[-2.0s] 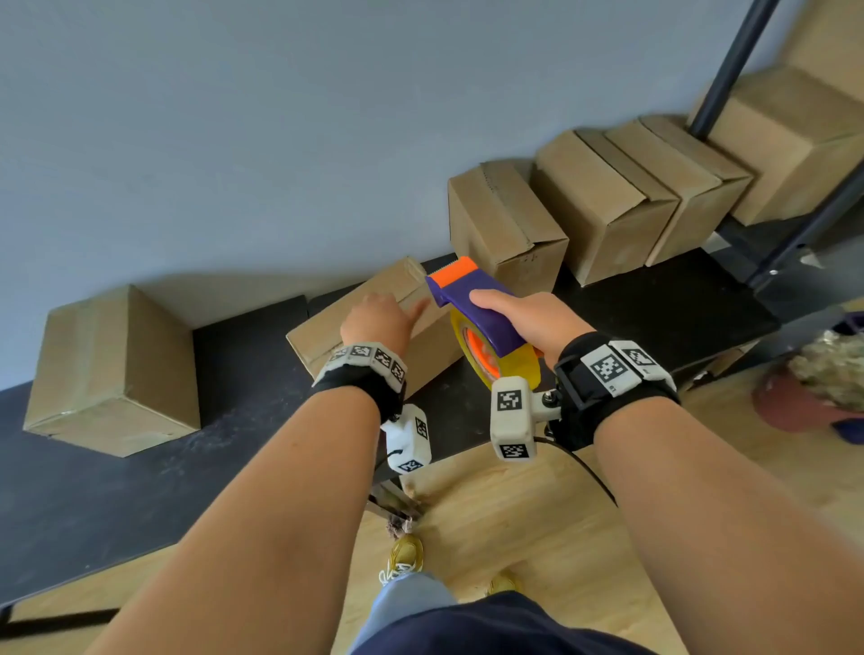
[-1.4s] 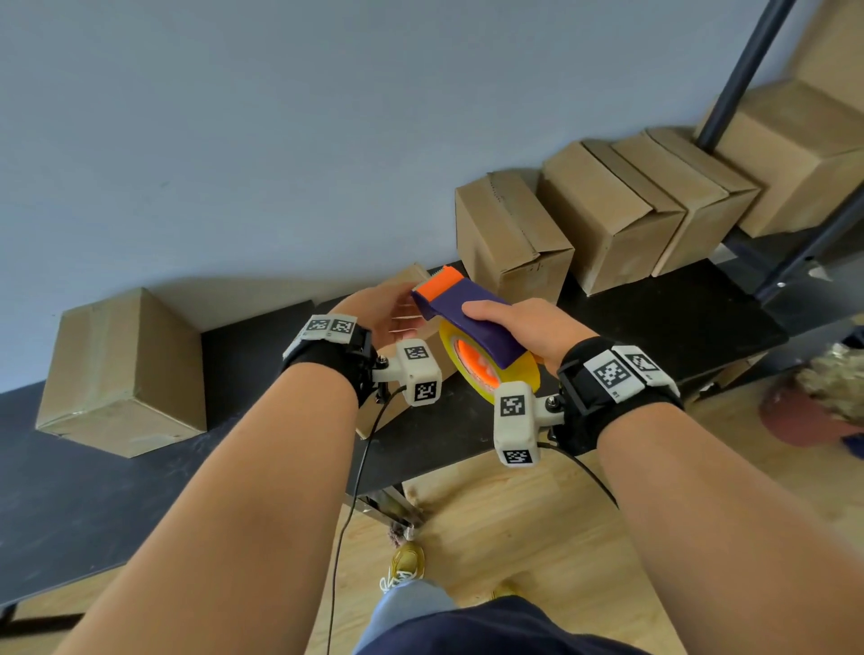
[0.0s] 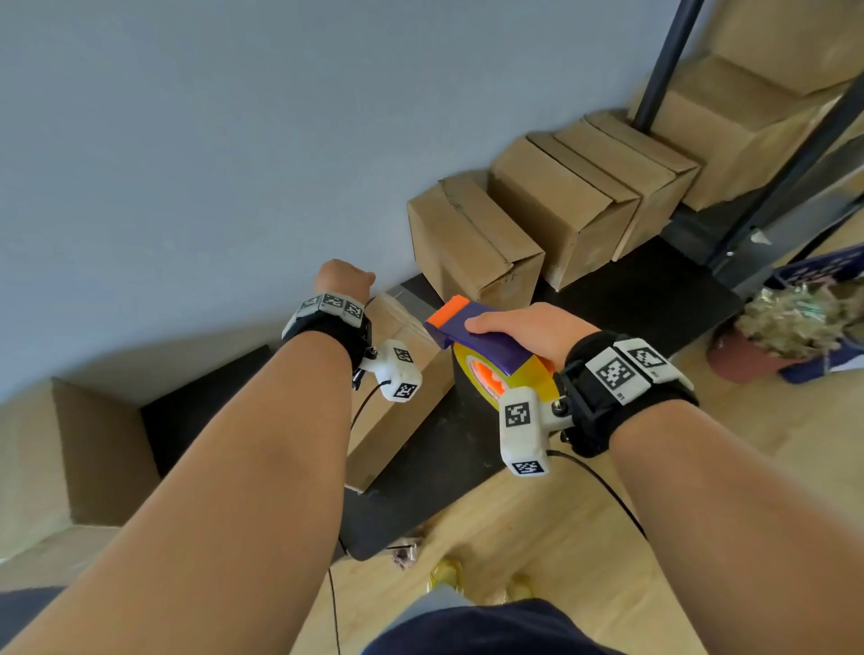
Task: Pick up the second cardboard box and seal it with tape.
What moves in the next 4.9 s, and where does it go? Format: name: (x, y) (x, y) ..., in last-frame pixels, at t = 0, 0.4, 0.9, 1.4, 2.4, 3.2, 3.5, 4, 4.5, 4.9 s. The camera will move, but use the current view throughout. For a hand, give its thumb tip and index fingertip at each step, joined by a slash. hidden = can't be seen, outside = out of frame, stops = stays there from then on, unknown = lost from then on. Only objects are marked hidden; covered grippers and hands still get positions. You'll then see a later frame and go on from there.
orange and purple tape dispenser: (491, 354) (477, 346) (479, 350) (479, 354) (541, 416) (505, 398) (509, 399) (528, 393) (520, 369) (514, 370)
left hand: (367, 278)/(363, 286) (374, 285)/(372, 293) (365, 289)/(362, 292) (403, 303)/(388, 302) (424, 324)/(389, 295) (440, 335)/(387, 296) (441, 334)/(388, 295) (431, 327)/(385, 296) (418, 325)/(386, 301) (433, 329)/(385, 310)
right hand: (465, 325)/(490, 337) (458, 326)/(484, 343) (459, 326)/(485, 341) (457, 329)/(484, 339) (506, 382)/(527, 395) (476, 372)/(498, 380) (481, 355)/(486, 376) (498, 370)/(524, 379) (489, 394)/(514, 395) (477, 404)/(503, 387)

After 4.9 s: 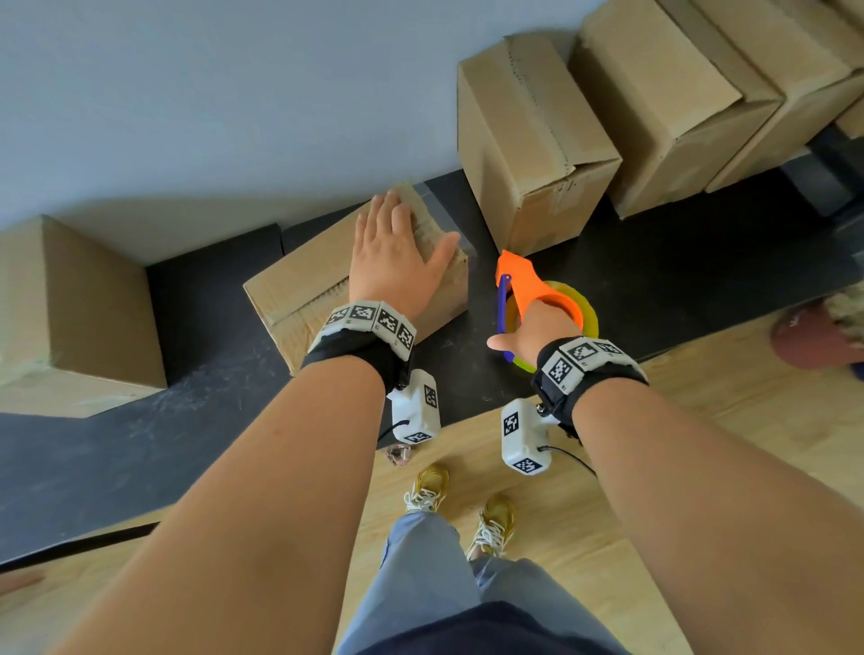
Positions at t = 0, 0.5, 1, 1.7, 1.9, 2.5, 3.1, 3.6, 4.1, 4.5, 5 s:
orange and purple tape dispenser: (540, 303) (512, 355) stops
taped cardboard box: (356, 278) (353, 291) (395, 274) (370, 270) (362, 275) (375, 279) (375, 281) (378, 277) (382, 270) stops
left hand: (453, 234)/(402, 202) (462, 265)/(412, 207) (426, 314)/(463, 246) (331, 327)/(350, 320) (322, 325)/(339, 312) (330, 315)/(337, 314) (339, 329)/(345, 330) (356, 312)/(339, 313) (354, 310)/(342, 312) (368, 309)/(345, 306) (349, 318)/(342, 322)
right hand: (490, 333)/(524, 320) (537, 294)/(538, 297) (529, 250)/(523, 221) (477, 276)/(456, 246) (476, 288)/(437, 261) (467, 300)/(444, 275) (456, 312)/(441, 280) (442, 303)/(447, 284) (429, 308)/(444, 289) (406, 308)/(438, 285) (454, 307)/(445, 288)

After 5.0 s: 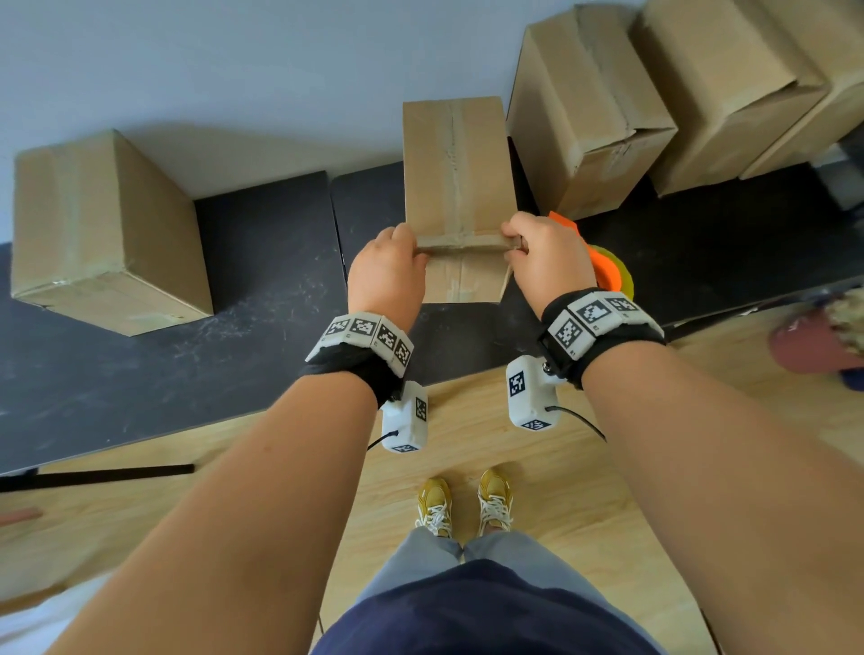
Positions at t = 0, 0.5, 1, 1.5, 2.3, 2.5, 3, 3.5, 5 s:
orange and purple tape dispenser: (595, 267) (595, 267) (595, 267) (595, 267) (592, 262) (590, 259) (598, 243) (619, 264) (639, 149)
taped cardboard box: (460, 200) (461, 200) (461, 199) (419, 217) (431, 246) (447, 216) stops
left hand: (416, 247)/(408, 252) (400, 249)/(409, 253) (500, 248)/(464, 239) (397, 282)/(392, 254) (478, 242)/(461, 208) (479, 244)/(460, 215) (476, 244)/(459, 221) (483, 236)/(461, 211) (483, 96)/(474, 100)
right hand: (514, 246)/(506, 230) (512, 243)/(505, 226) (565, 244)/(534, 218) (551, 207)/(541, 172) (564, 269)/(564, 256) (540, 286)/(567, 277) (547, 273)/(566, 271) (587, 212)/(595, 252) (576, 139)/(584, 184)

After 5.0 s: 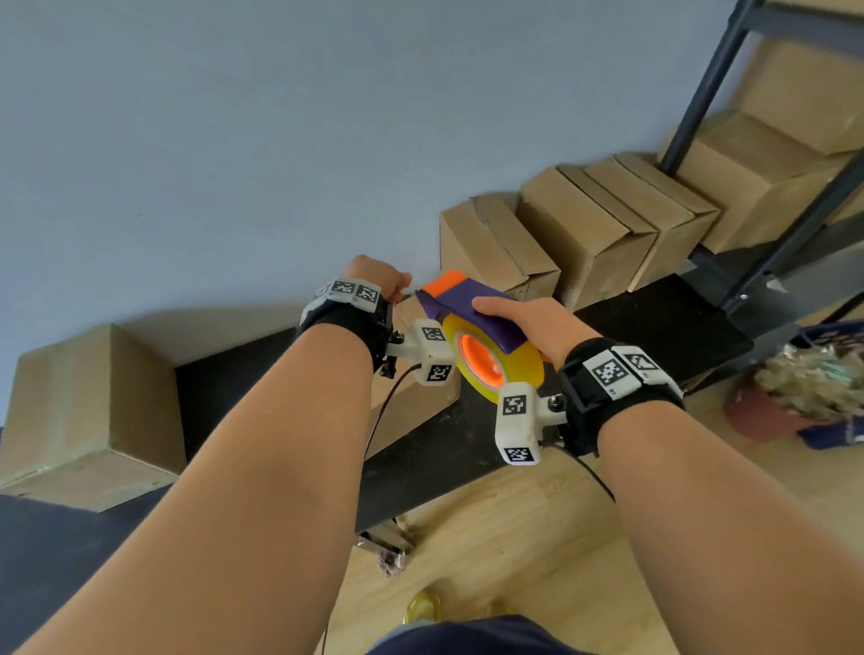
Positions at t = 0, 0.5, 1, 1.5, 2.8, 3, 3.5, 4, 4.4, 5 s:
orange and purple tape dispenser: (481, 335) (481, 352) (470, 359) (464, 357) (486, 387) (506, 409) (505, 407) (492, 391) (501, 403) (510, 362)
left hand: (409, 273)/(401, 278) (397, 260)/(390, 275) (412, 292)/(400, 299) (403, 298)/(401, 293) (430, 344)/(433, 326) (421, 354)/(428, 328) (443, 336)/(421, 303) (445, 339)/(422, 307) (444, 340)/(422, 307) (458, 356)/(424, 307)
right hand: (471, 305)/(488, 329) (477, 324)/(502, 345) (473, 335)/(498, 360) (473, 338)/(495, 362) (484, 369)/(507, 391) (499, 392)/(517, 416) (490, 390)/(509, 408) (484, 358)/(488, 380) (497, 367)/(496, 388) (507, 364)/(525, 374)

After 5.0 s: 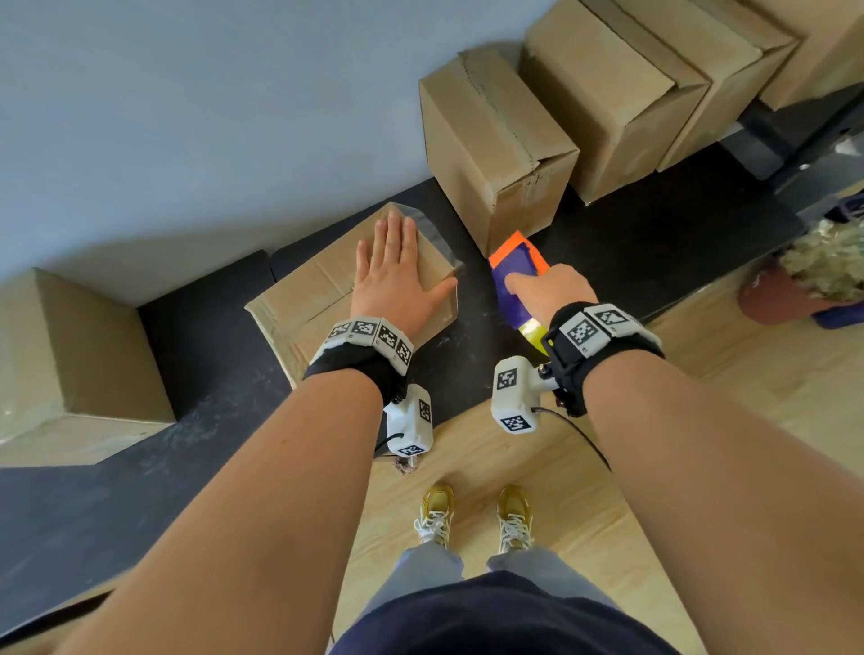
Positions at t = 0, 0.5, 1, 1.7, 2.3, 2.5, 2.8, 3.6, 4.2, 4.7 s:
orange and purple tape dispenser: (521, 289) (529, 291) (494, 313) stops
taped cardboard box: (351, 294) (351, 294) (354, 301) (344, 278) (337, 266) (336, 265) (335, 263) (330, 262) (335, 256) (340, 249)
left hand: (453, 275)/(408, 216) (454, 274)/(405, 217) (443, 290)/(429, 258) (354, 356)/(368, 294) (286, 339)/(304, 292) (288, 318)/(303, 294) (300, 310)/(309, 298) (304, 310)/(314, 314) (320, 303)/(308, 313) (325, 311)/(315, 318)
right hand: (513, 279)/(534, 288) (493, 328)/(524, 293) (517, 257)/(517, 263) (458, 264)/(428, 237) (431, 274)/(394, 258) (429, 283)/(397, 270) (427, 284)/(398, 275) (393, 288)/(401, 287) (375, 296)/(397, 283) (384, 296)/(403, 282)

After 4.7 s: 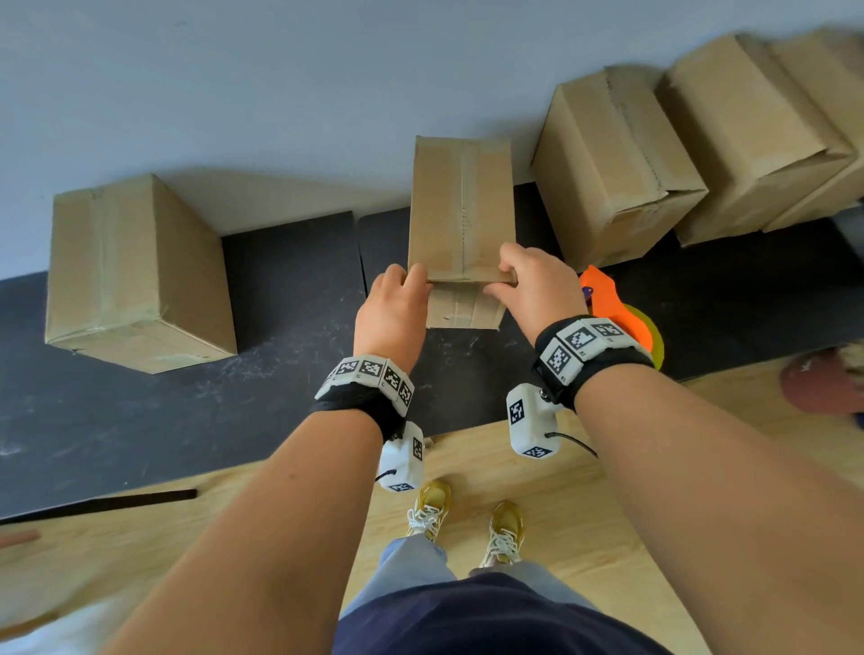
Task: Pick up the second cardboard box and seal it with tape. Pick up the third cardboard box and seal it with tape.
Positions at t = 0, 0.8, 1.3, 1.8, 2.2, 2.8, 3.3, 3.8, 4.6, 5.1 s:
orange and purple tape dispenser: (618, 315) (618, 315) (618, 315) (618, 315) (618, 315) (618, 315) (618, 315) (618, 318) (638, 312) (709, 287)
taped cardboard box: (462, 230) (463, 230) (460, 234) (313, 234) (252, 256) (233, 243) (240, 254) stops
left hand: (425, 285)/(414, 289) (424, 280)/(417, 282) (414, 273)/(419, 298) (248, 288)/(258, 307) (182, 307)/(153, 285) (215, 247)/(207, 210) (461, 218)/(462, 192) (521, 280)/(521, 262) (531, 277)/(538, 264) (622, 214)/(646, 166)
right hand: (486, 285)/(509, 276) (503, 283)/(507, 274) (500, 265)/(509, 293) (346, 256)/(361, 282) (274, 276)/(288, 296) (328, 235)/(336, 253) (580, 241)/(569, 257) (563, 308)/(601, 319) (606, 316)/(625, 333) (730, 234)/(716, 284)

